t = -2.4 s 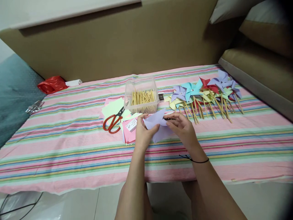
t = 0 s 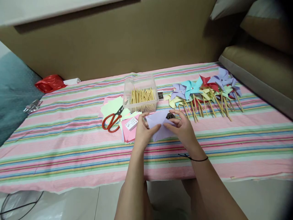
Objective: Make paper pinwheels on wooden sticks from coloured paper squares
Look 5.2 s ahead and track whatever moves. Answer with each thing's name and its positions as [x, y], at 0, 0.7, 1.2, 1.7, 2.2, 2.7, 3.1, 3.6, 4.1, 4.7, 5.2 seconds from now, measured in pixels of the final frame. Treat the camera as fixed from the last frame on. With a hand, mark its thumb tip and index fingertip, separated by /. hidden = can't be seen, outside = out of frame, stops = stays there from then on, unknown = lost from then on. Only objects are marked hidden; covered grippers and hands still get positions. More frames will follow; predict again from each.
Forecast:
purple paper pinwheel: [160, 124] [154, 121] [145, 118] [152, 119] [158, 121] [160, 121] [162, 121] [159, 122] [160, 126] [162, 123] [162, 124]
left hand: [162, 124]/[150, 115] [155, 120]/[142, 115] [145, 116]/[134, 116] [153, 118]/[139, 118] [158, 121]/[144, 117] [161, 120]/[147, 117] [162, 119]/[148, 116] [159, 122]/[144, 115] [162, 128]/[150, 116] [162, 122]/[151, 116] [165, 125]/[151, 117]
right hand: [164, 123]/[169, 112] [173, 114]/[175, 107] [162, 120]/[164, 118] [159, 122]/[160, 123] [161, 122]/[164, 118] [162, 121]/[165, 118] [164, 120]/[169, 118] [169, 116]/[170, 111] [163, 126]/[167, 116] [165, 124]/[170, 114] [163, 124]/[170, 115]

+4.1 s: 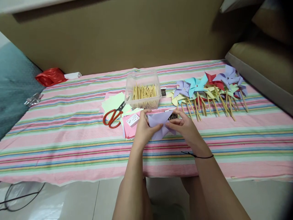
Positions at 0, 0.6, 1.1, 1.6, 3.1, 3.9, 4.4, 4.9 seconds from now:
left hand: [164, 125]/[152, 112] [165, 119]/[152, 112] [167, 123]/[153, 113] [166, 122]/[151, 114] [164, 122]/[150, 113] [161, 119]/[155, 113] [165, 122]/[155, 113] [156, 117]/[145, 109]

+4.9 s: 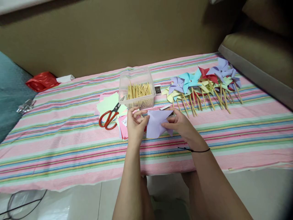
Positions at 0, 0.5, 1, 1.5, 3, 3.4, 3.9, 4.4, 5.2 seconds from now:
purple paper pinwheel: [159, 123] [164, 121] [161, 122] [162, 121] [159, 123] [158, 124] [163, 115] [163, 110] [158, 112]
left hand: [151, 116]/[139, 109] [154, 131]/[157, 127] [160, 124]/[160, 124] [163, 122]/[157, 120] [161, 125]/[146, 113] [158, 126]/[144, 113] [161, 119]/[151, 113] [162, 114]/[160, 112] [155, 113]/[154, 116]
right hand: [161, 124]/[166, 113] [166, 120]/[170, 110] [162, 122]/[166, 112] [162, 122]/[166, 112] [160, 123]/[164, 112] [159, 124]/[163, 112] [164, 117]/[171, 108] [162, 113]/[172, 107] [169, 109]/[170, 104]

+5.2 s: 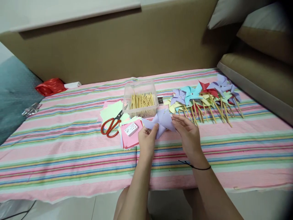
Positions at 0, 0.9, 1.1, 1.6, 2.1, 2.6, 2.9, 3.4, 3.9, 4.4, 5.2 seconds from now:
purple paper pinwheel: [161, 122] [162, 127] [162, 127] [163, 128] [163, 129] [164, 130] [165, 128] [165, 129] [161, 129] [143, 125] [146, 128]
left hand: [159, 124]/[157, 126] [162, 126]/[160, 131] [163, 126]/[160, 132] [164, 127]/[159, 134] [165, 129]/[161, 135] [165, 129]/[162, 134] [164, 126]/[163, 132] [167, 130]/[157, 124] [162, 128]/[149, 123] [143, 125]/[133, 121] [147, 127]/[135, 124]
right hand: [173, 121]/[173, 116] [167, 126]/[167, 124] [166, 127]/[167, 124] [166, 128]/[170, 127] [167, 128]/[187, 109] [166, 129]/[180, 110] [167, 128]/[179, 111] [166, 129]/[177, 112] [167, 126]/[175, 113] [170, 124]/[167, 125] [169, 126]/[167, 128]

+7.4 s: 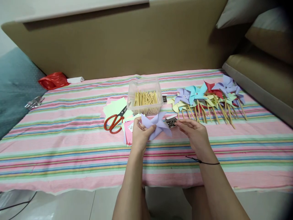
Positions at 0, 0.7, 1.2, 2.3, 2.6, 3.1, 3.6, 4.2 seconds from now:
small metal pin: [176, 123] [169, 127] [164, 127] [164, 128] [164, 128] [164, 129] [164, 128] hidden
left hand: [158, 125]/[145, 120] [159, 126]/[146, 121] [161, 128]/[148, 121] stops
right hand: [177, 123]/[179, 120] [170, 127]/[170, 128] [165, 128]/[165, 128] [165, 127]/[164, 130] [165, 127]/[164, 130] [165, 128]/[165, 131] [166, 127]/[165, 129] [165, 128]/[173, 125]

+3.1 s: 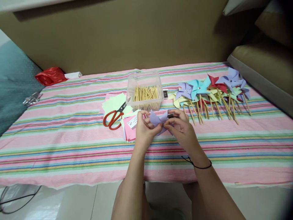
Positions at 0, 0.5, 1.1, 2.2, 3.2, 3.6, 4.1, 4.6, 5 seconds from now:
purple paper pinwheel: [160, 122] [161, 122] [161, 121] [162, 123] [164, 122] [164, 121] [158, 123] [142, 120] [134, 120]
left hand: [164, 125]/[149, 116] [163, 124]/[148, 117] [163, 123]/[148, 117] [165, 124]/[150, 117] [164, 122]/[151, 116] [167, 122]/[151, 114] [157, 123]/[144, 115] [140, 120]/[136, 116] [130, 119]/[131, 117]
right hand: [165, 124]/[165, 127] [166, 123]/[165, 125] [165, 124]/[174, 121] [166, 123]/[181, 104] [167, 123]/[179, 107] [168, 123]/[179, 108] [173, 121]/[181, 112] [147, 90]/[147, 90] [143, 102]/[145, 100]

